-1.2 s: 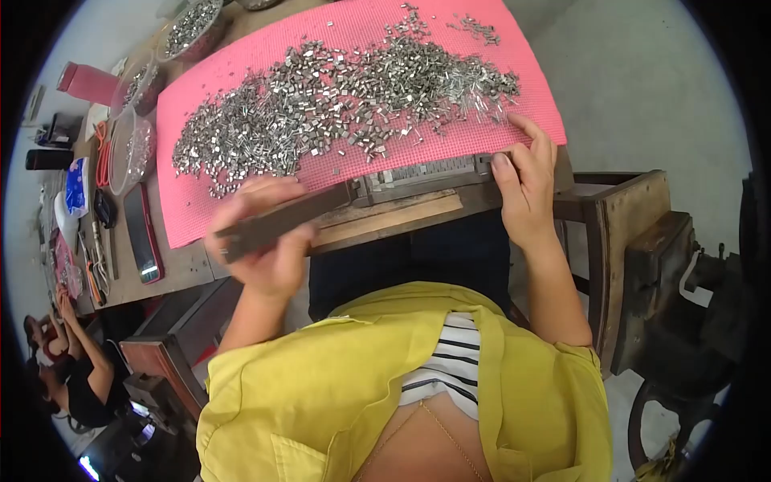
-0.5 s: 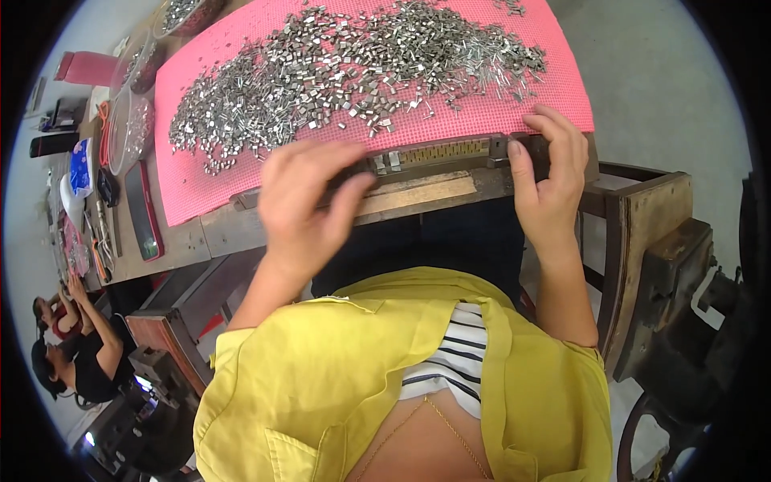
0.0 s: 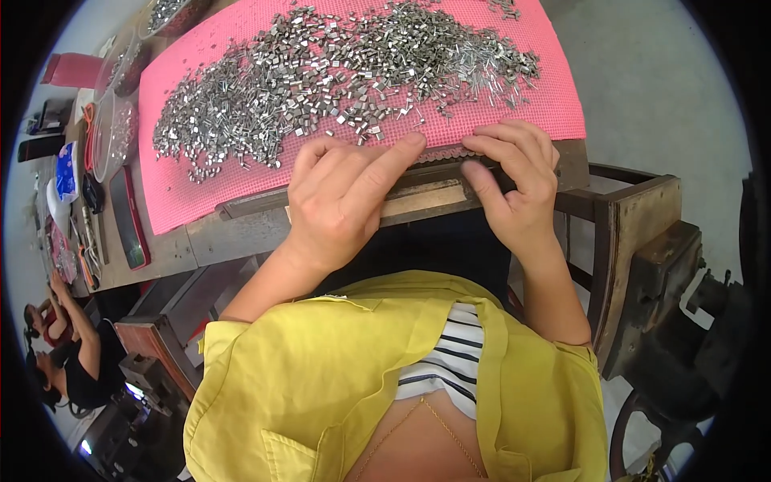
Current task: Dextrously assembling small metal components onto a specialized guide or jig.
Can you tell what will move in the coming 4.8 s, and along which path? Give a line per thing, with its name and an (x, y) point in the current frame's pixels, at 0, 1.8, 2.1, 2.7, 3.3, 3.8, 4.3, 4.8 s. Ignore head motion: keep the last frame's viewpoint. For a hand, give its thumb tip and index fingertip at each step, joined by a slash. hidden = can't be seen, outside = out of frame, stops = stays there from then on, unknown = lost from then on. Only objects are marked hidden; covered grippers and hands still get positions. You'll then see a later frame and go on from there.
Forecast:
left hand: (379, 169)/(415, 137) (352, 110)/(360, 79) (350, 37)/(345, 28) (301, 20)/(295, 18) (190, 164)/(187, 156) (86, 172)/(80, 167) (79, 61)/(75, 57) (97, 51)/(93, 45)
right hand: (466, 165)/(469, 145) (467, 18)/(469, 19) (452, 18)/(456, 18) (356, 9)/(361, 6) (228, 151)/(232, 149) (86, 165)/(79, 160) (78, 55)/(77, 49) (104, 40)/(97, 35)

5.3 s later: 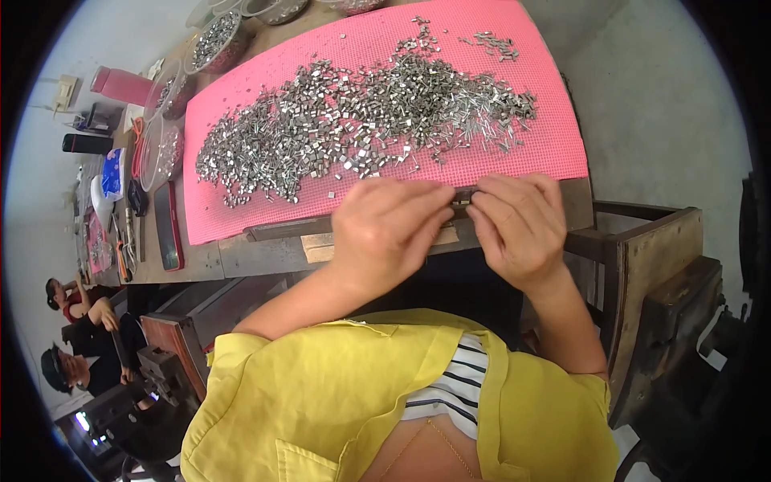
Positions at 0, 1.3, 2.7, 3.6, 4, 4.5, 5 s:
left hand: (435, 209)/(445, 187) (558, 104)/(555, 95) (567, 341)/(574, 338) (580, 324)/(589, 324) (588, 322)/(600, 318) (598, 336)/(603, 335) (606, 313)/(621, 303)
right hand: (477, 204)/(483, 190) (619, 106)/(613, 98) (648, 283)/(647, 277) (598, 318)/(604, 318) (617, 305)/(622, 307) (624, 314)/(628, 315) (625, 307)/(635, 303)

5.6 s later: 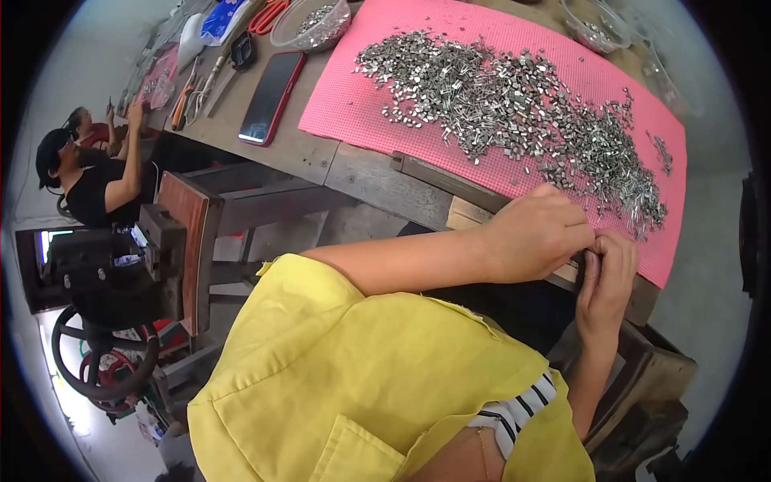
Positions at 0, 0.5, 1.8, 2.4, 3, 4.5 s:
left hand: (572, 253)/(581, 246) (458, 160)/(479, 158) (348, 129)/(364, 119) (341, 123)/(357, 106) (333, 114)/(341, 101) (328, 114)/(339, 103)
right hand: (592, 251)/(598, 244) (592, 257)/(597, 251) (590, 241)/(596, 239) (440, 147)/(434, 137) (372, 111)/(362, 101) (423, 107)/(420, 98)

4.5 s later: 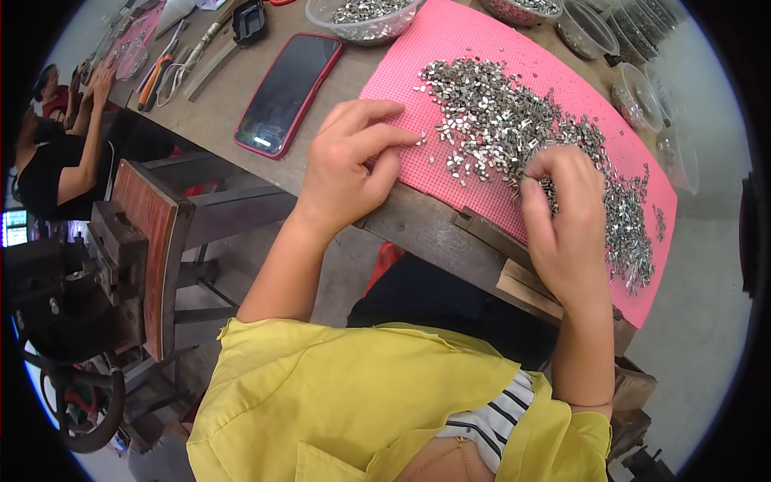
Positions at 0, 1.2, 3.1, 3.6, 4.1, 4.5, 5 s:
small silver link piece: (422, 141) (412, 145) (420, 148) (429, 143) (519, 193) hidden hidden
small silver link piece: hidden (587, 263) hidden (598, 290) (602, 306) hidden hidden
left hand: (388, 147)/(410, 139) (403, 153)/(405, 134) (410, 155)/(398, 151) (421, 149)/(411, 144) (513, 192)/(512, 185) (577, 289)/(591, 289) (575, 291)/(590, 289)
right hand: (530, 186)/(536, 179) (596, 268)/(599, 265) unknown

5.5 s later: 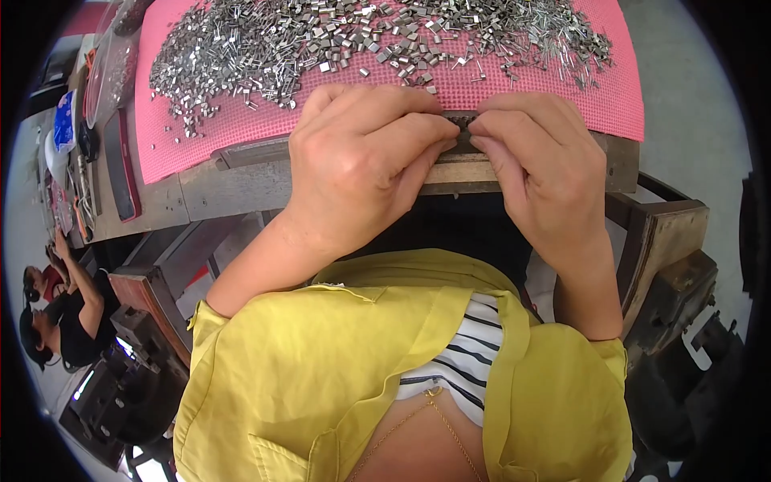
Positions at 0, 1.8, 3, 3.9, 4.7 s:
left hand: (431, 139)/(445, 127) (427, 124)/(447, 109) (455, 139)/(465, 125) (170, 141)/(164, 135) (165, 145)/(159, 133)
right hand: (488, 137)/(487, 126) (499, 169)/(503, 158) (502, 134)/(504, 128) (284, 137)/(257, 132) (196, 124)/(198, 119)

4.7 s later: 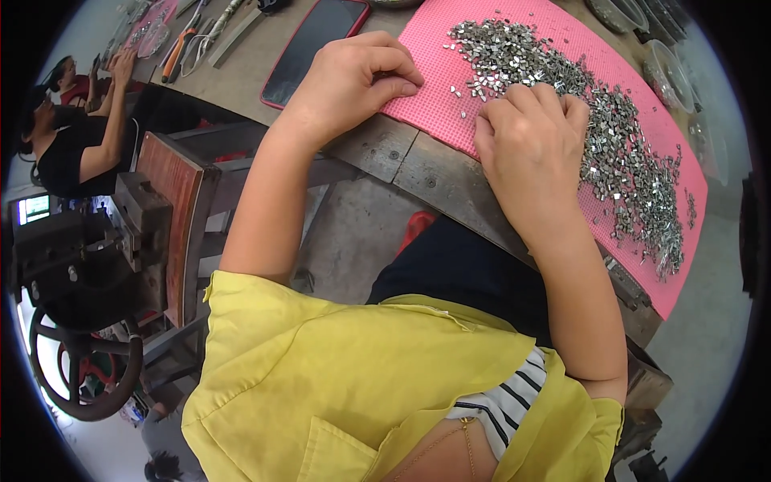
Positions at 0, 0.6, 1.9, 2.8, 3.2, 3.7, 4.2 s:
small silver link piece: (420, 87) (463, 118) (607, 249) (612, 276) hidden hidden hidden
left hand: (407, 89)/(417, 74) (452, 110)/(459, 102) (598, 240)/(614, 240) (602, 266)/(615, 265) stops
right hand: (484, 120)/(492, 119) (590, 177)/(593, 172) (618, 296)/(627, 291) (621, 290)/(629, 284) (626, 286)/(636, 282) stops

